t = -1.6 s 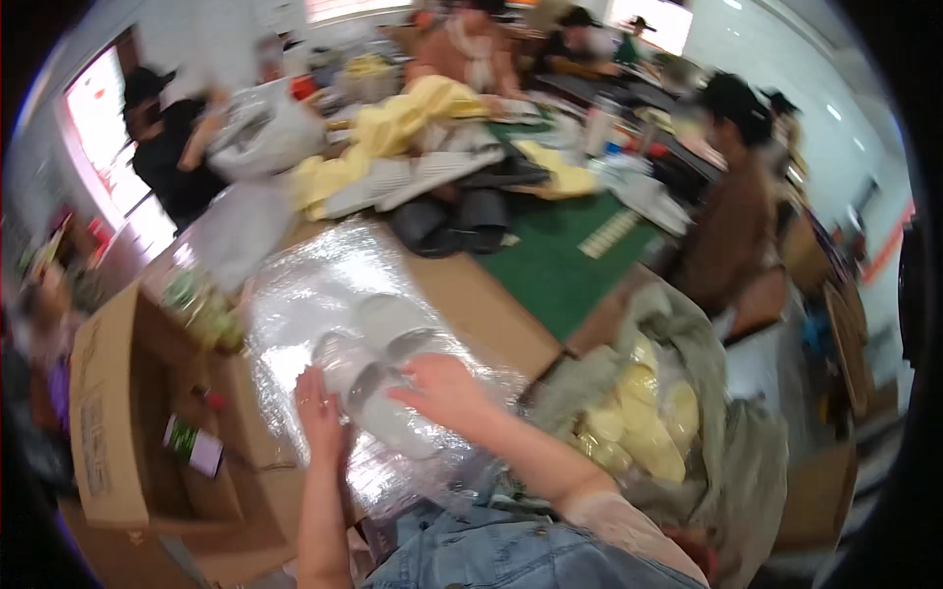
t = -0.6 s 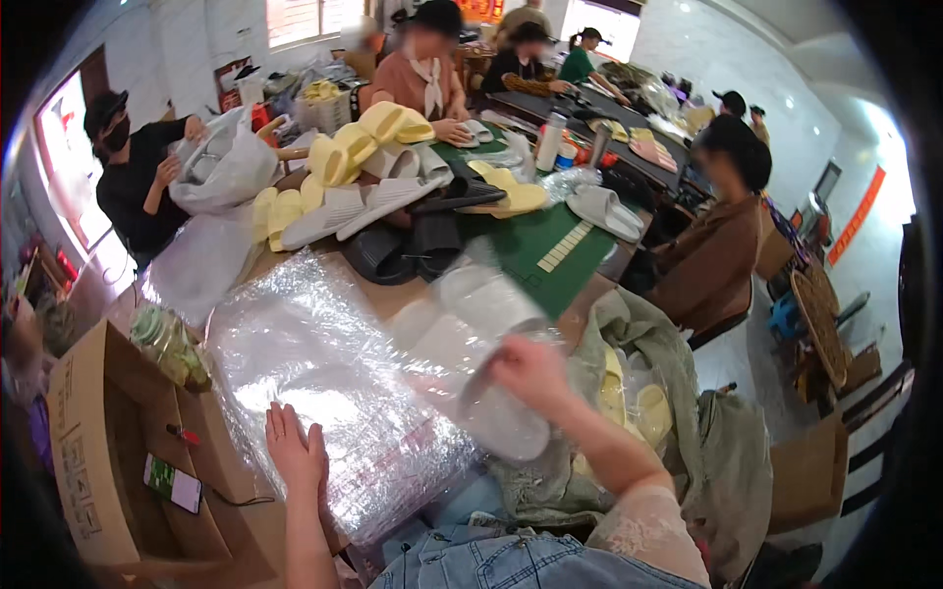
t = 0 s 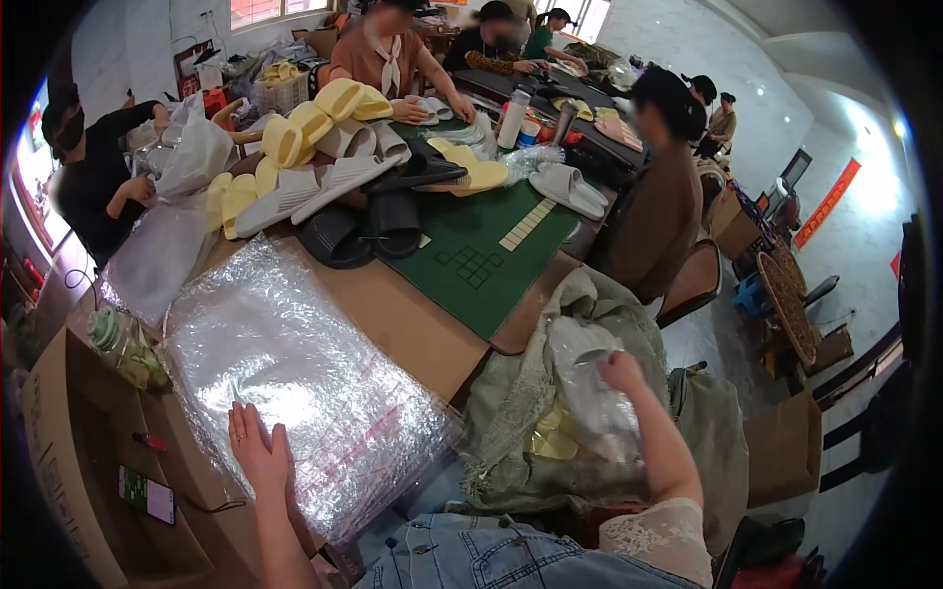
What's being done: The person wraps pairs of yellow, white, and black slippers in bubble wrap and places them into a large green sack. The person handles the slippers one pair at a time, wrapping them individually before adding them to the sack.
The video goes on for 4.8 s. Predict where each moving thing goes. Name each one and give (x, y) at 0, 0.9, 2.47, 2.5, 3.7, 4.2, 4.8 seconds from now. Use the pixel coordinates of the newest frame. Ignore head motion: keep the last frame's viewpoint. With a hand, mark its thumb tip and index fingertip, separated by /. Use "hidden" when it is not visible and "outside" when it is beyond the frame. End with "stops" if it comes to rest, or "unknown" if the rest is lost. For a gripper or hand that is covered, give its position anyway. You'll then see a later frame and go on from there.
pair of black slippers: (359, 231) (359, 231) (461, 274) (460, 270) (418, 313) (467, 343) (430, 409)
left hand: (277, 430)/(251, 407) (289, 431)/(258, 409) (293, 422)/(263, 402) (292, 423)/(262, 402) (292, 430)/(264, 405) (322, 442)/(304, 415) (316, 430)/(295, 403)
right hand: (602, 365)/(614, 368) (432, 265)/(434, 252) (477, 257)/(473, 251) (480, 254)/(473, 250) (419, 308)/(428, 300) (475, 333)/(485, 326) (449, 409)/(446, 381)

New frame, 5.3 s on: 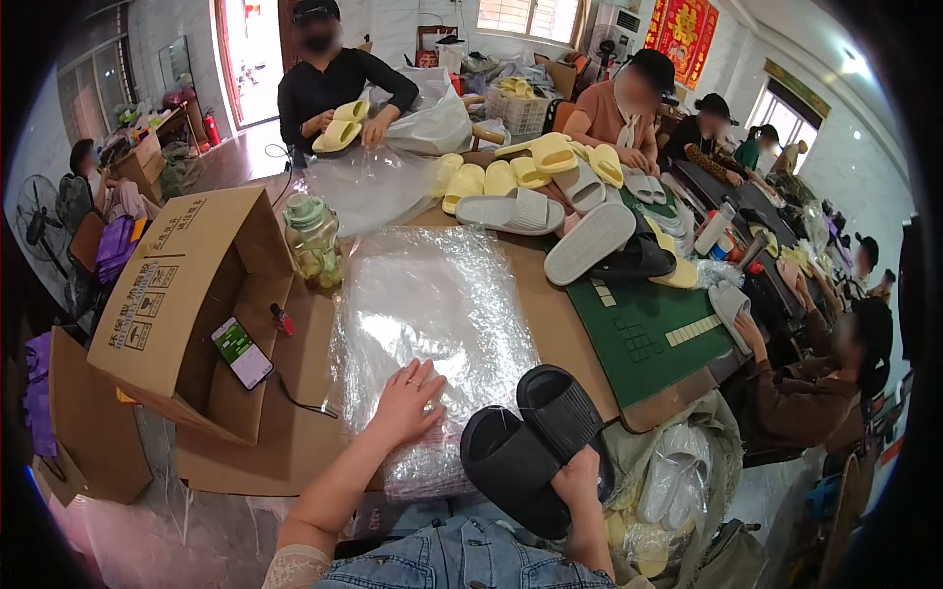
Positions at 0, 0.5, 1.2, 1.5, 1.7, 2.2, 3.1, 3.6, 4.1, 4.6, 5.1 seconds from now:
pair of black slippers: (536, 446) (526, 454) (517, 436) (501, 426) (503, 431) (471, 388) (471, 379) (467, 369) (687, 431) (685, 477) (673, 479)
clear plastic bag: (438, 355) (438, 354) (436, 359) (436, 356) (438, 358) (441, 356) (450, 361) (457, 353) (694, 423) (688, 472) (672, 471)
pair of white slippers: (731, 314) (731, 314) (731, 314) (731, 314) (731, 314) (731, 314) (731, 314) (731, 314) (731, 314) (731, 314) (662, 343)
left hand: (441, 408)/(442, 379) (435, 398)/(434, 389) (474, 425)/(470, 419) (460, 410)/(456, 404) (447, 403)/(446, 397) (490, 455)/(491, 449) (405, 366)/(398, 346) (401, 367)/(396, 342) (406, 376)/(400, 354) (409, 382)/(403, 355) (423, 383)/(410, 357)
right hand: (544, 456)/(551, 435) (535, 463)/(536, 448) (511, 443)/(532, 441) (504, 424)/(525, 429) (506, 424)/(527, 432) (478, 403)/(496, 410) (488, 495)/(480, 483) (458, 360)/(472, 358) (682, 450)/(686, 453) (672, 491)/(683, 503) (676, 354)/(690, 338)

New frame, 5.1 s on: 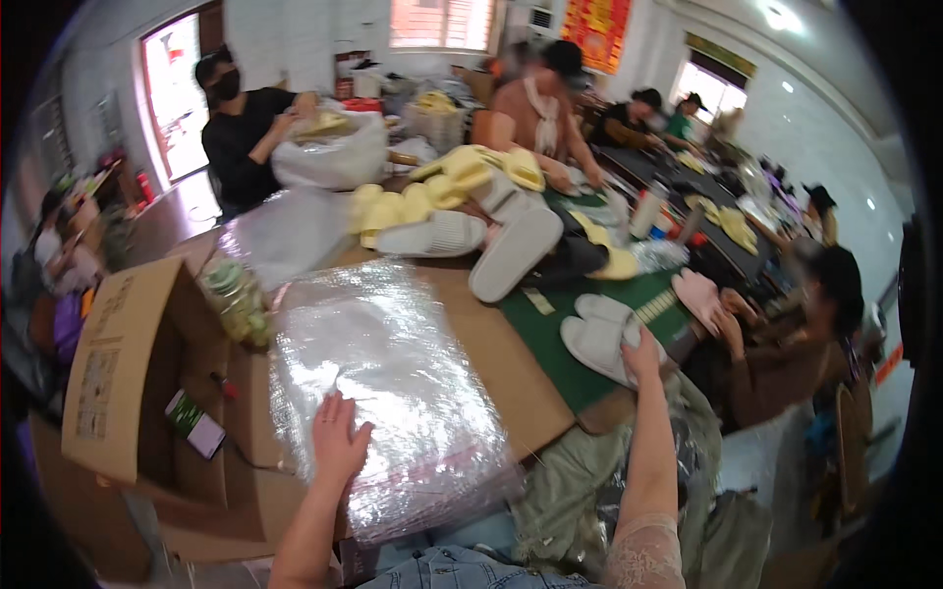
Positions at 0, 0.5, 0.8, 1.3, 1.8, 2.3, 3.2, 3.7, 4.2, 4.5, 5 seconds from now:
pair of white slippers: (610, 339) (553, 386) (554, 389) (549, 421) (476, 477) (409, 409) stops
left hand: (371, 426)/(354, 402) (384, 427)/(358, 397) (388, 468)/(379, 423) (377, 435)/(378, 420) (428, 461)/(432, 434) (456, 515)/(464, 479) (361, 418)/(349, 389) (360, 417)/(348, 389) (361, 418)/(349, 389) (359, 420)/(348, 391) (338, 414)/(329, 389)
right hand: (628, 346)/(640, 326) (561, 380)/(575, 376) (563, 383)/(572, 381) (561, 421)/(565, 397) (482, 477)/(487, 463) (410, 407)/(423, 397) unknown

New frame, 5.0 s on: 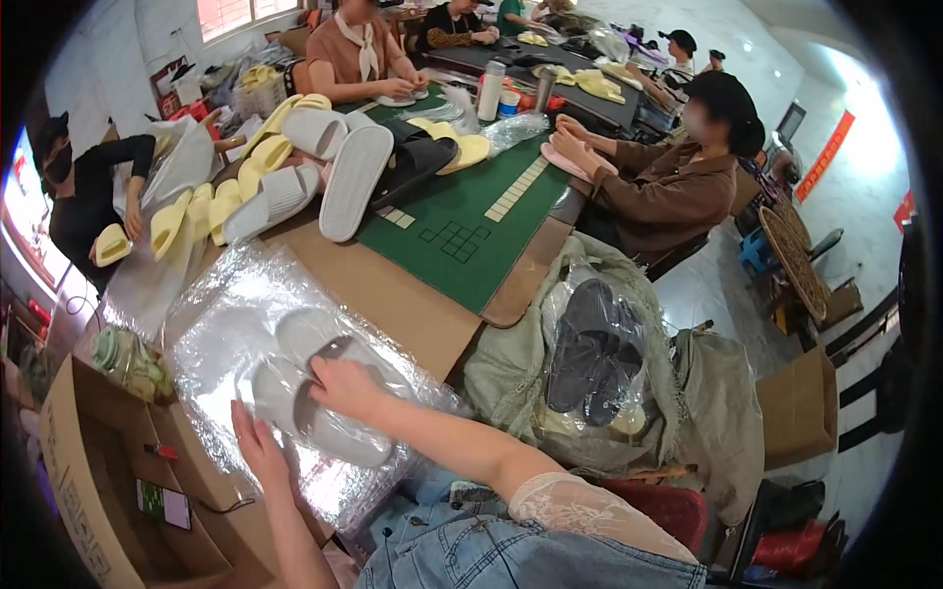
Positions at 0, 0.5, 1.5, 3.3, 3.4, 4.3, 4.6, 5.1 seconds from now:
pair of white slippers: (321, 386) (618, 347) (606, 346) (615, 364) stops
clear plastic bag: (306, 377) (618, 332) (608, 336) (592, 345) stops
white ribbed slipper: (355, 181) (355, 181) (355, 181) (355, 181) (355, 181) (353, 182) (344, 181) (327, 118)
left hand: (260, 421)/(241, 401) (267, 425)/(248, 404) (275, 427)/(256, 408) (308, 442)/(271, 417) stops
right hand: (316, 387)/(324, 375) (633, 327)/(639, 326) (615, 357)/(637, 361) (367, 320)/(370, 288) (363, 295)/(373, 266) (338, 207)/(345, 215) (336, 194)/(340, 197) (350, 153)/(343, 130)

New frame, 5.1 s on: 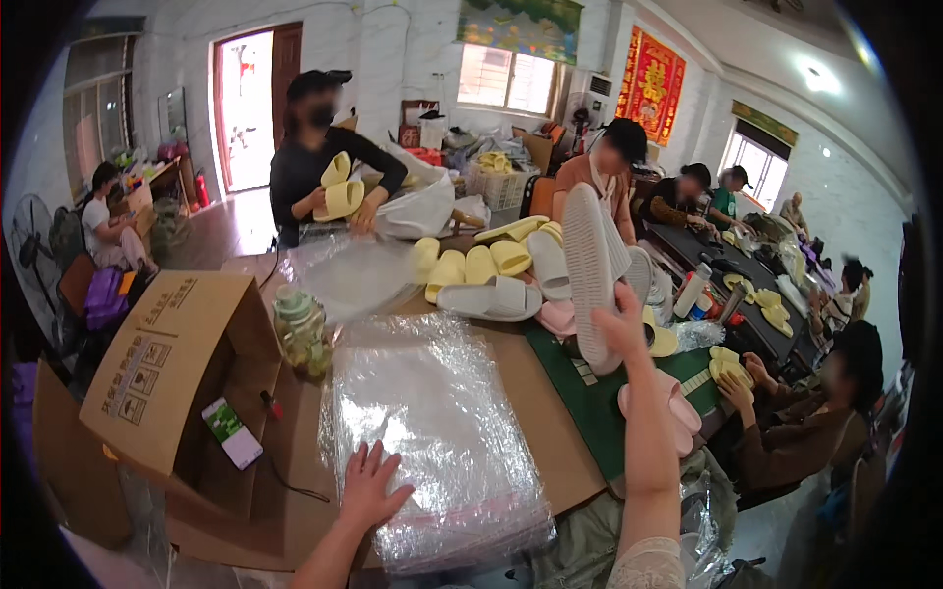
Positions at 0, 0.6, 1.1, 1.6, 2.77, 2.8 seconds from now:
white ribbed slipper: (594, 277) (481, 393) (373, 426) (439, 397) (458, 444) (458, 444)
white ribbed slipper: (634, 277) (444, 463) (322, 444) (377, 432) (387, 463) (387, 464)
left hand: (412, 490)/(398, 459) (421, 494)/(396, 451) (417, 490)/(413, 456) (374, 460)/(376, 450) (377, 478)/(346, 444) (375, 479)/(345, 443)
right hand: (595, 313)/(597, 291) (529, 406)/(502, 389) (426, 469)/(403, 429) (481, 422)/(443, 430) (500, 479)/(506, 464) (495, 482)/(502, 466)

